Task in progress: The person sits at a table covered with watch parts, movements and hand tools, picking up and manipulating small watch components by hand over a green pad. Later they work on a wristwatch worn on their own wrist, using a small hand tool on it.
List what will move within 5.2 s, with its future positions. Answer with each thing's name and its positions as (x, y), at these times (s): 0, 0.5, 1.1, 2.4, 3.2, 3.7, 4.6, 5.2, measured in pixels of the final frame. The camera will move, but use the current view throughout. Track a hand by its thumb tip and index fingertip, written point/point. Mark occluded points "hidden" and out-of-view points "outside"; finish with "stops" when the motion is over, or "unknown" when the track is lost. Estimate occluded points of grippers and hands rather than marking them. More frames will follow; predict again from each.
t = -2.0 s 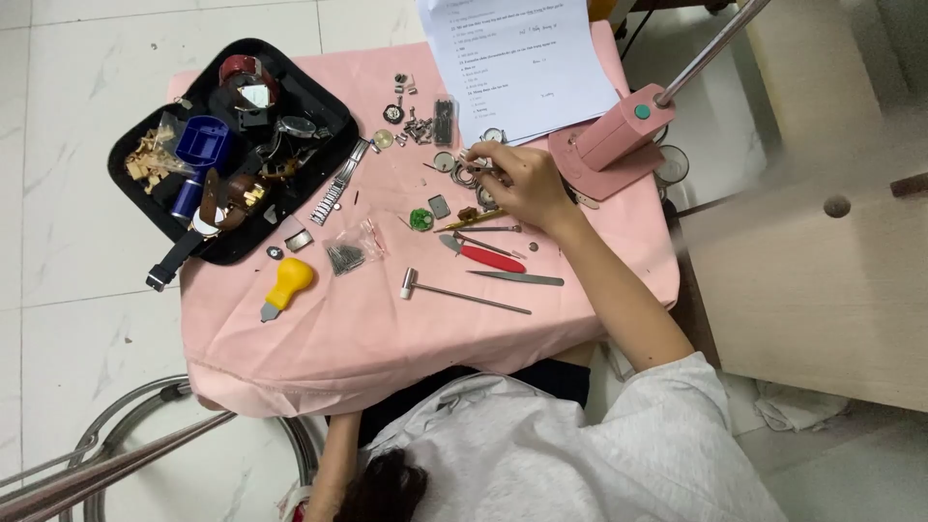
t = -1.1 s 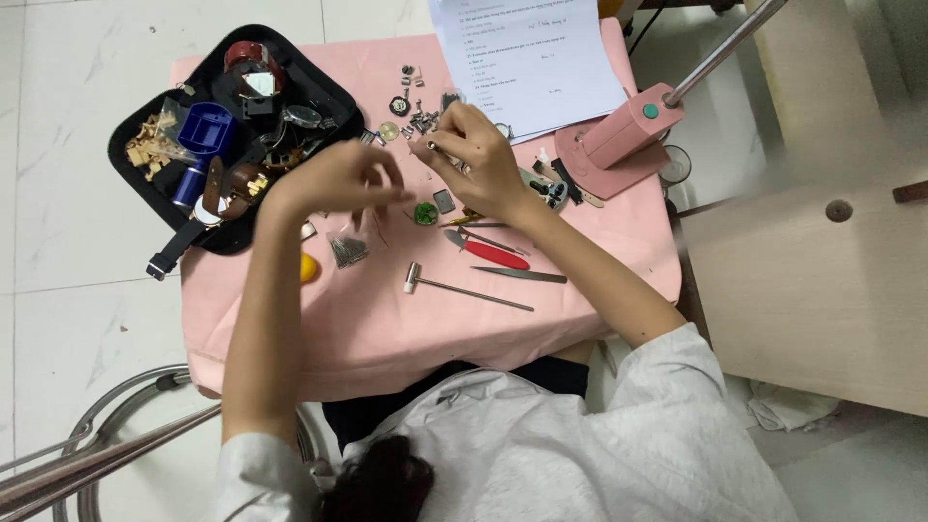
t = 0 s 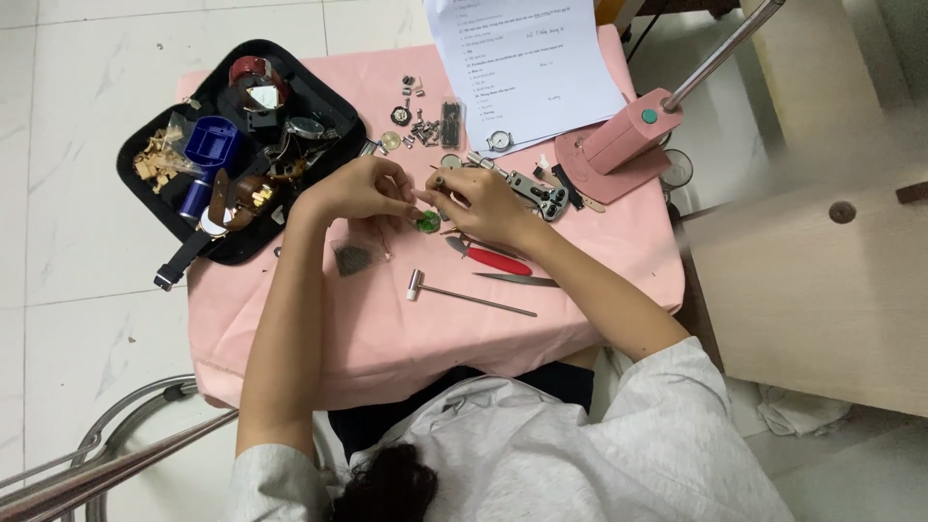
right hand: (424, 188)/(430, 194) (424, 187)/(431, 192) (425, 194)/(444, 190) (428, 194)/(442, 193) (430, 197)/(444, 191) (442, 201)/(444, 196) (429, 200)/(440, 196) (429, 197)/(436, 191)

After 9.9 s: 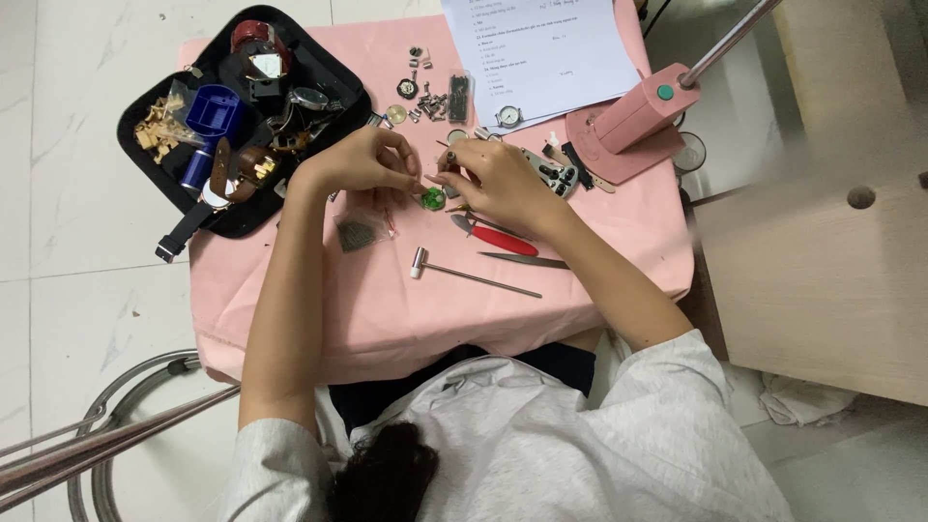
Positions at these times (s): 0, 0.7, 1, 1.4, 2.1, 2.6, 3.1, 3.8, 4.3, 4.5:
right hand: (445, 177)/(444, 174) (437, 173)/(452, 172) (439, 173)/(449, 173) (444, 175)/(448, 175) (438, 183)/(443, 181) (437, 188)/(449, 185) (444, 192)/(448, 189) (444, 185)/(433, 166) (438, 183)/(420, 167) (439, 186)/(419, 170)

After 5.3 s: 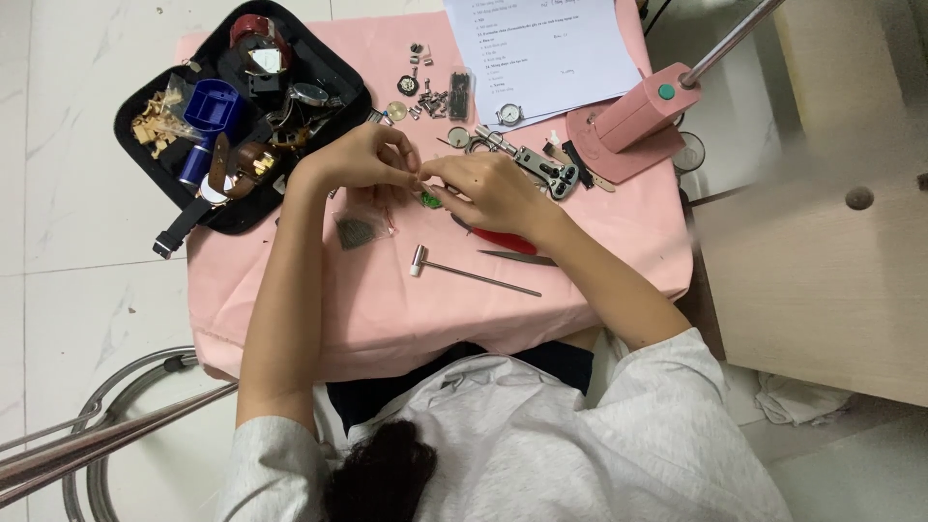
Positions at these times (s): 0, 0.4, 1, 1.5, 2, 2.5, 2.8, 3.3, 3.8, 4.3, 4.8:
right hand: (438, 187)/(421, 172) (438, 190)/(419, 178) (437, 192)/(419, 175) (442, 190)/(425, 176) (438, 190)/(422, 174) (441, 192)/(422, 178) (439, 189)/(422, 178) (441, 185)/(423, 174) (442, 166)/(427, 150) stops

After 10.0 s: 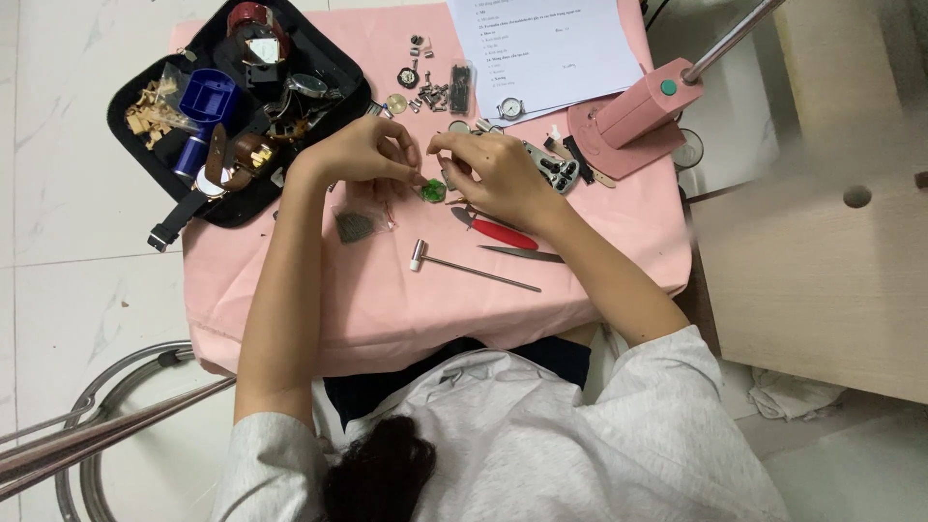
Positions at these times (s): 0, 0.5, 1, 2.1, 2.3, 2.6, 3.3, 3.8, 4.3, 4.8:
right hand: (449, 157)/(430, 142) (450, 160)/(433, 145) (448, 163)/(430, 149) (439, 155)/(423, 135) (439, 153)/(423, 135) (430, 154)/(417, 133) (431, 160)/(409, 113) (434, 163)/(414, 125) (434, 164)/(415, 132) (433, 165)/(416, 135)

